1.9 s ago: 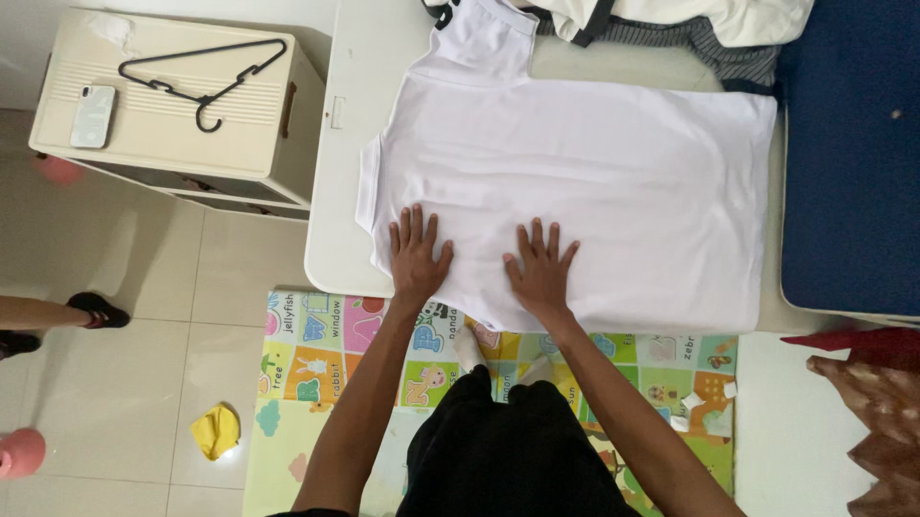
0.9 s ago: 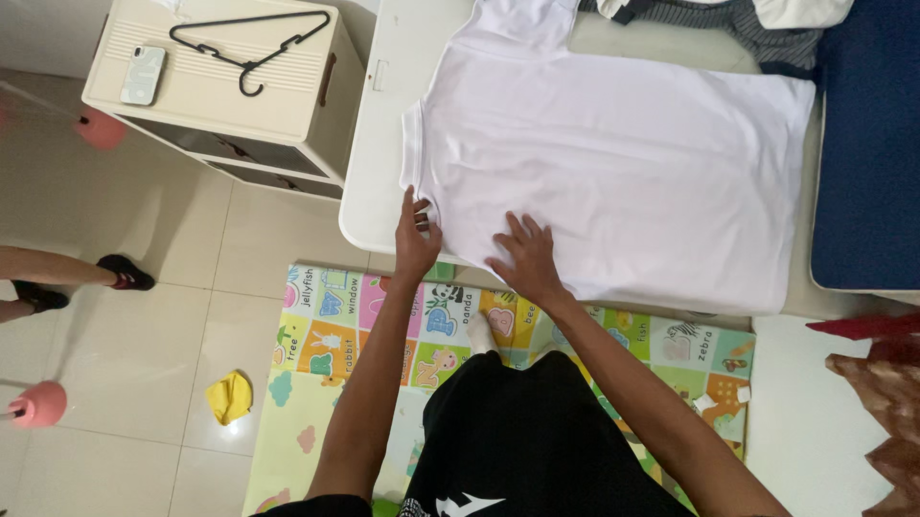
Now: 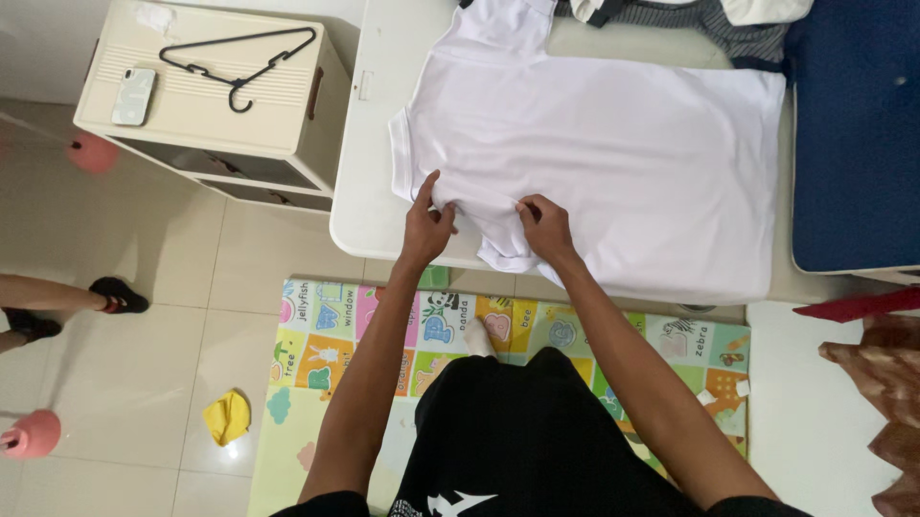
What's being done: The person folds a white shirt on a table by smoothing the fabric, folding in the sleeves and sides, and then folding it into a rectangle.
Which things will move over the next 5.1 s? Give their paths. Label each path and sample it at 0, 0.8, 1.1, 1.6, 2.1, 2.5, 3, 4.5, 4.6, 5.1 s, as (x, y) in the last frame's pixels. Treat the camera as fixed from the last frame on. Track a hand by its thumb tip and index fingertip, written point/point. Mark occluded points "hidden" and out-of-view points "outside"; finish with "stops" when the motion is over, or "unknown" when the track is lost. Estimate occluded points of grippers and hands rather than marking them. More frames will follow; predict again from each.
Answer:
white polo shirt: (592, 169) (587, 175) (592, 180) (592, 180) (598, 176) (576, 184) (576, 201) (596, 166) (591, 167) (583, 163)
left hand: (450, 210)/(436, 175) (439, 226)/(430, 203) (436, 265)/(410, 234) (446, 285)/(439, 278) (416, 282)/(415, 285) (418, 297)/(399, 277) (473, 257)/(463, 222) (532, 215)/(518, 179) (533, 216)/(519, 179) (531, 207)/(516, 175)
right hand: (518, 208)/(520, 207) (503, 301)/(500, 291) (516, 282)/(512, 281) (519, 287)/(521, 279) (505, 285)/(507, 285) (496, 323)/(500, 316) (595, 313)/(606, 303) (701, 239)/(719, 219) (703, 232)/(726, 214) (706, 196)/(718, 187)

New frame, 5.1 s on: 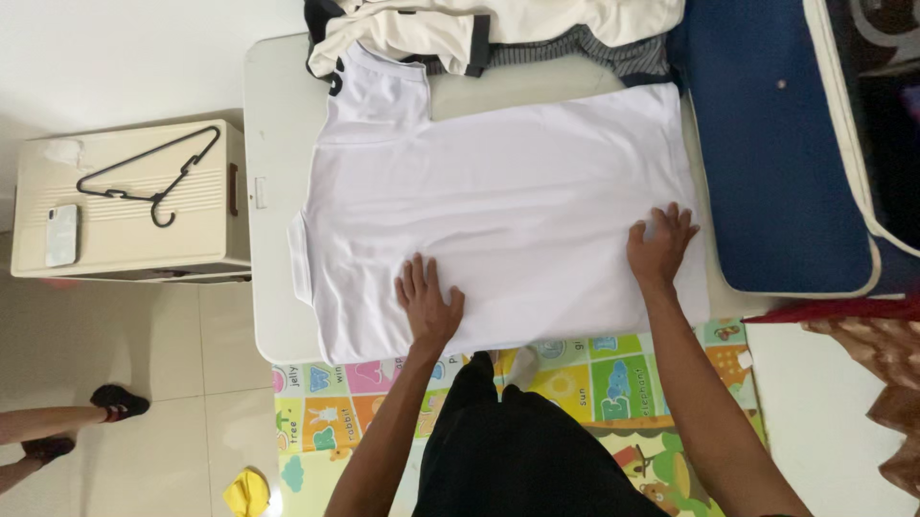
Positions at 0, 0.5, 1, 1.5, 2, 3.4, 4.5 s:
left hand: (454, 289)/(431, 260) (402, 218)/(376, 196) (406, 191)/(375, 162) (410, 171)/(379, 142) (445, 180)/(427, 155) (377, 191)/(366, 175) (366, 173)/(363, 165)
right hand: (637, 226)/(649, 212) (623, 192)/(641, 171) (583, 156)/(618, 128) (586, 137)/(623, 110) (497, 171)/(514, 144) (612, 170)/(628, 149) (644, 139)/(654, 129)

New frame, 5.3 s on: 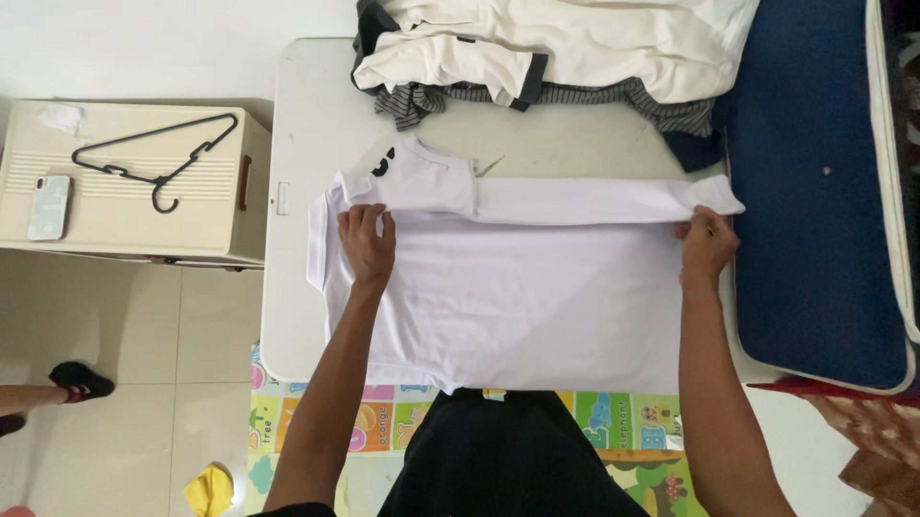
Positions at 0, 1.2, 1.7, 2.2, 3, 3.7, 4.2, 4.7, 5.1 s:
white polo shirt: (528, 280) (521, 281) (522, 279) (515, 278) (508, 284) (523, 289) (525, 289) (535, 287) (532, 285)
left hand: (386, 217)/(383, 210) (342, 200)/(341, 206) (339, 190)/(335, 203) (383, 201)/(371, 192) (361, 285)/(365, 272) (377, 279)/(358, 260) (488, 251)/(490, 233) (480, 230)/(483, 218) (484, 245)/(489, 230)
right hand: (693, 217)/(689, 210) (486, 217)/(490, 202) (464, 226)/(477, 216) (464, 213)/(473, 203) (471, 285)/(465, 274) (517, 273)/(515, 269) (702, 242)/(712, 232) (736, 219)/(731, 213) (715, 242)/(708, 240)

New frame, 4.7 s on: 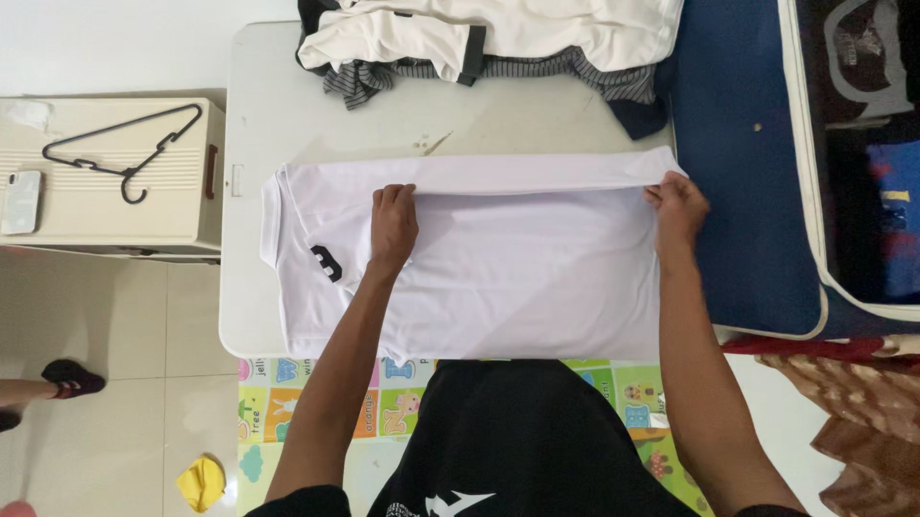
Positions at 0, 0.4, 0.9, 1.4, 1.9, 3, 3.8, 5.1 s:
left hand: (410, 200)/(412, 189) (417, 216)/(421, 201) (476, 199)/(466, 171) (413, 178)/(381, 153) (408, 171)/(365, 145) (498, 208)/(501, 198) (486, 206)/(492, 196) (401, 206)/(409, 195)
right hand: (666, 180)/(663, 174) (651, 205)/(646, 204) (578, 194)/(583, 180) (571, 179)/(604, 158) (567, 169)/(614, 147) (638, 215)/(635, 199) (642, 210)/(637, 200) (649, 210)/(650, 202)

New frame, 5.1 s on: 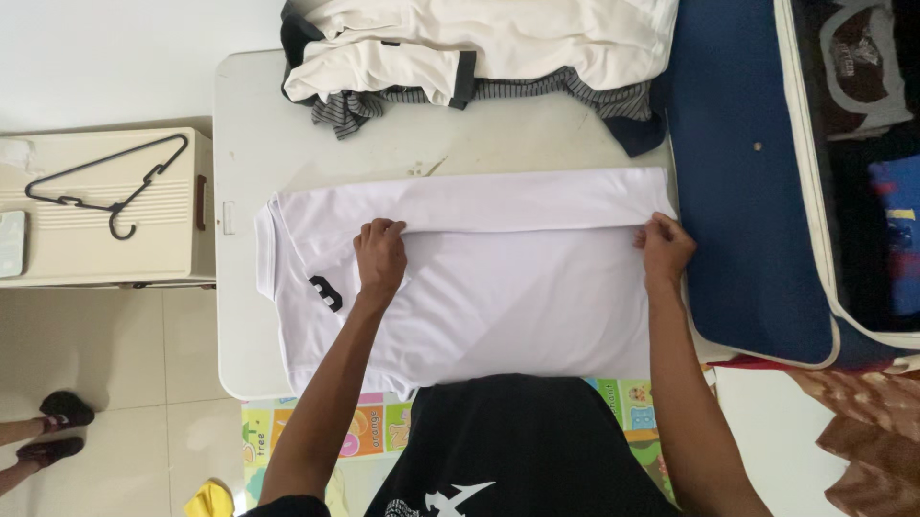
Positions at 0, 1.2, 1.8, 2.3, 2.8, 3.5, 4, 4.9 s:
left hand: (397, 238)/(403, 225) (391, 281)/(383, 255) (309, 248)/(302, 258) (303, 252)/(297, 258) (325, 256)/(309, 246) (400, 301)/(391, 280) (405, 310)/(394, 283) (431, 224)/(420, 193)
right hand: (650, 225)/(650, 217) (634, 229)/(638, 222) (635, 226)/(643, 218) (634, 226)/(644, 215) (631, 231)/(649, 218) (634, 233)/(646, 224) (635, 232)/(647, 223) (431, 218)/(433, 189)

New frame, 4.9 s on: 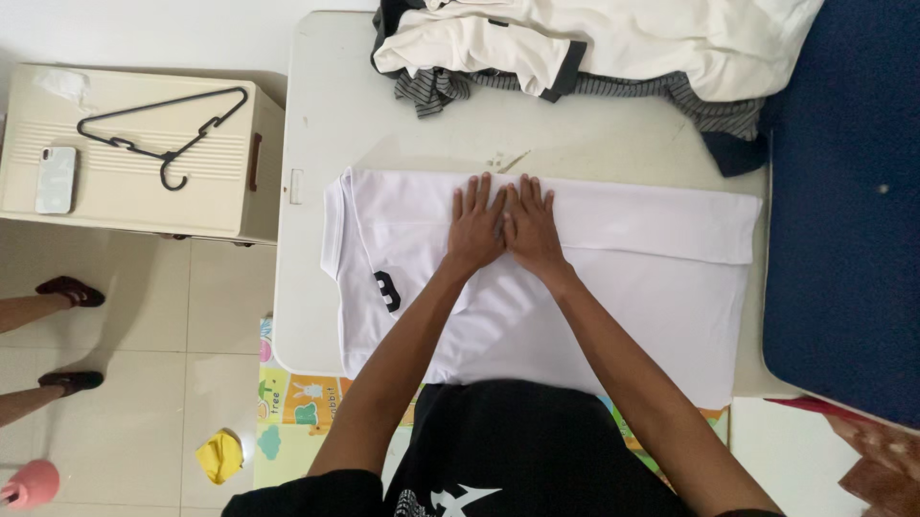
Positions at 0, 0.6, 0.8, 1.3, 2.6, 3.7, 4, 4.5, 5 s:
white polo shirt: (539, 283) (531, 277) (532, 278) (538, 278) (545, 279) (541, 276) (547, 264) (558, 232) (556, 235)
left hand: (505, 221)/(499, 186) (410, 185)/(371, 155) (400, 182)/(366, 158) (492, 203)/(481, 172) (503, 204)/(473, 164) (424, 202)/(380, 181) (428, 187)/(383, 166) (436, 152)/(389, 129) (521, 164)/(504, 129)
right hand: (508, 215)/(513, 185) (512, 227)/(529, 192) (512, 228)/(529, 192) (504, 215)/(505, 184) (682, 215)/(717, 202) (653, 199)/(708, 191) (658, 183)/(714, 175) (671, 145)/(727, 141) (553, 172)/(575, 141)

